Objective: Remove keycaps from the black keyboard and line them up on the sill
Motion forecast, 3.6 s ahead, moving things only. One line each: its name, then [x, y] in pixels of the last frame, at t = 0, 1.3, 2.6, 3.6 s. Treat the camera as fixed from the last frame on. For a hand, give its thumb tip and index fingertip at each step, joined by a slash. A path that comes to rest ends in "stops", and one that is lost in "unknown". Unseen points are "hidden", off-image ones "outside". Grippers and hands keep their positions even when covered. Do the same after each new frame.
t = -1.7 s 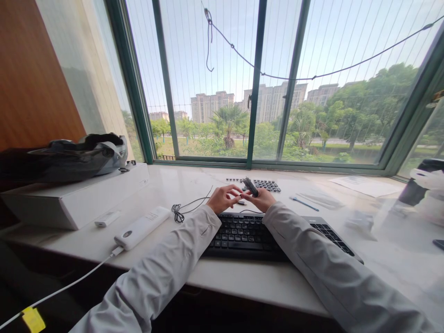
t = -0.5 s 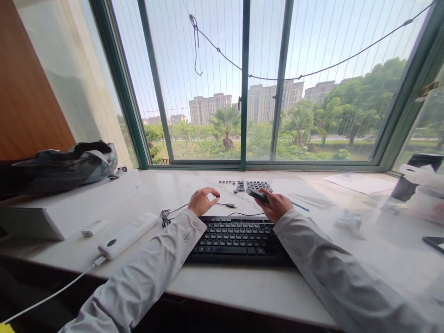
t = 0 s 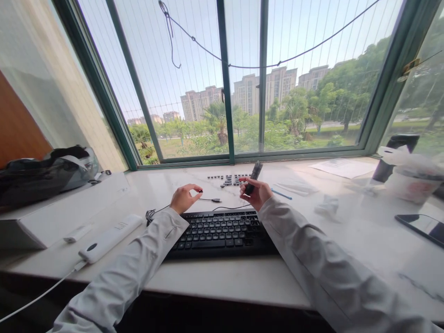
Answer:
dark handheld prying tool: [254, 177] [233, 203] [236, 200] [236, 181]
small black keycap: [201, 191] [204, 178] [209, 177] [209, 177]
left hand: [202, 193]/[202, 191] [204, 180]/[204, 177] [216, 175]/[215, 174] [212, 216]/[213, 213]
right hand: [246, 178]/[241, 179] [243, 205]/[242, 203] [242, 201]/[244, 200] [227, 174]/[229, 189]

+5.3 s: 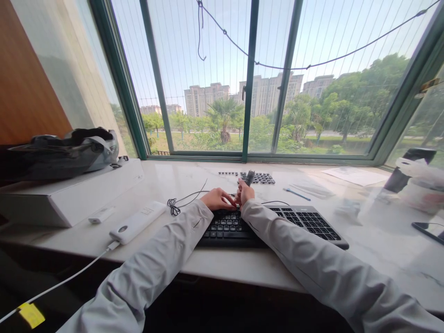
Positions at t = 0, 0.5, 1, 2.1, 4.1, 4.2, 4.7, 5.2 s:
dark handheld prying tool: hidden hidden hidden [255, 184] [248, 178] [251, 173] [266, 197] [275, 199]
small black keycap: hidden hidden hidden hidden hidden [236, 206] [234, 189] [232, 196]
left hand: [235, 210]/[236, 205] [235, 211]/[236, 207] [235, 210]/[236, 207] [237, 206]/[236, 206] [237, 211]/[235, 207] [237, 207]/[235, 204] [235, 193]/[236, 192] [235, 199]/[233, 195]

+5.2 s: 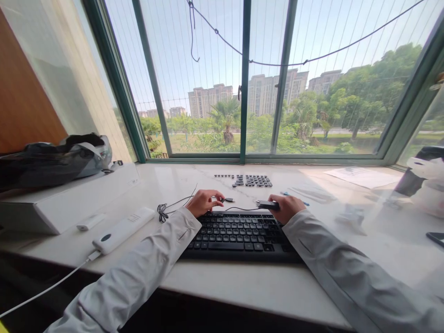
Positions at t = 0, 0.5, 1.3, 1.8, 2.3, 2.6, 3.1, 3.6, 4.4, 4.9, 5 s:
dark handheld prying tool: [268, 204] [265, 205] [263, 206] [259, 209] [259, 209] [260, 208] [260, 207] [265, 202] [272, 196] [255, 181] [244, 179]
small black keycap: [223, 202] [219, 196] [213, 174] stops
left hand: [225, 205]/[224, 201] [220, 199]/[221, 194] [212, 175]/[213, 174] [211, 176]/[211, 175] [211, 176]/[212, 175] [213, 174]/[214, 172] [235, 181]/[233, 182] [221, 213]/[220, 210] [221, 220]/[224, 214] [227, 211]/[228, 209] [228, 210]/[227, 210]
right hand: [270, 206]/[270, 206] [270, 207]/[269, 205] [270, 206]/[270, 205] [265, 208]/[266, 208] [266, 207]/[267, 207] [267, 207]/[267, 207] [268, 209]/[267, 205] [272, 204]/[271, 202] [271, 199]/[270, 197] [240, 180]/[244, 189] [231, 177]/[234, 186]

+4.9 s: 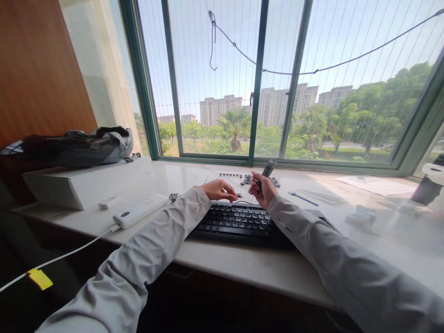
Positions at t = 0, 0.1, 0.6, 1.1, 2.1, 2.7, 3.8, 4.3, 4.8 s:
dark handheld prying tool: [266, 173] [255, 172] [249, 179] [248, 180] [248, 180] [245, 178] [234, 179] [241, 169] [280, 197]
left hand: [237, 200]/[237, 200] [238, 199]/[236, 201] [233, 198]/[231, 198] [232, 201]/[230, 203] [231, 204]/[229, 204] [229, 202]/[225, 203] unknown
right hand: [251, 171]/[255, 180] [242, 169]/[245, 177] [239, 175]/[241, 182] [237, 175]/[239, 183] [236, 179]/[239, 185] [234, 178]/[236, 185] [226, 178]/[227, 190] [232, 171]/[236, 184] [282, 198]/[283, 198]

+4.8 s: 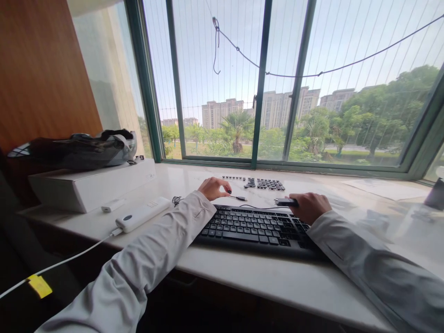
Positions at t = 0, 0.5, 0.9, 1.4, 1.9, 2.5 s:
dark handheld prying tool: [287, 202] [294, 198] [296, 198] [296, 197] stops
small black keycap: [230, 192] [218, 186] [202, 170] [198, 157] [216, 172] [219, 176]
left hand: [231, 195]/[231, 192] [222, 187]/[219, 185] [204, 171]/[200, 169] [200, 155]/[194, 155] [218, 174]/[214, 171] [218, 179]/[219, 177]
right hand: [289, 202]/[290, 203] [298, 201]/[299, 204] [302, 200]/[301, 202] [302, 200]/[301, 203] [303, 201]/[301, 203] [300, 198]/[300, 203]

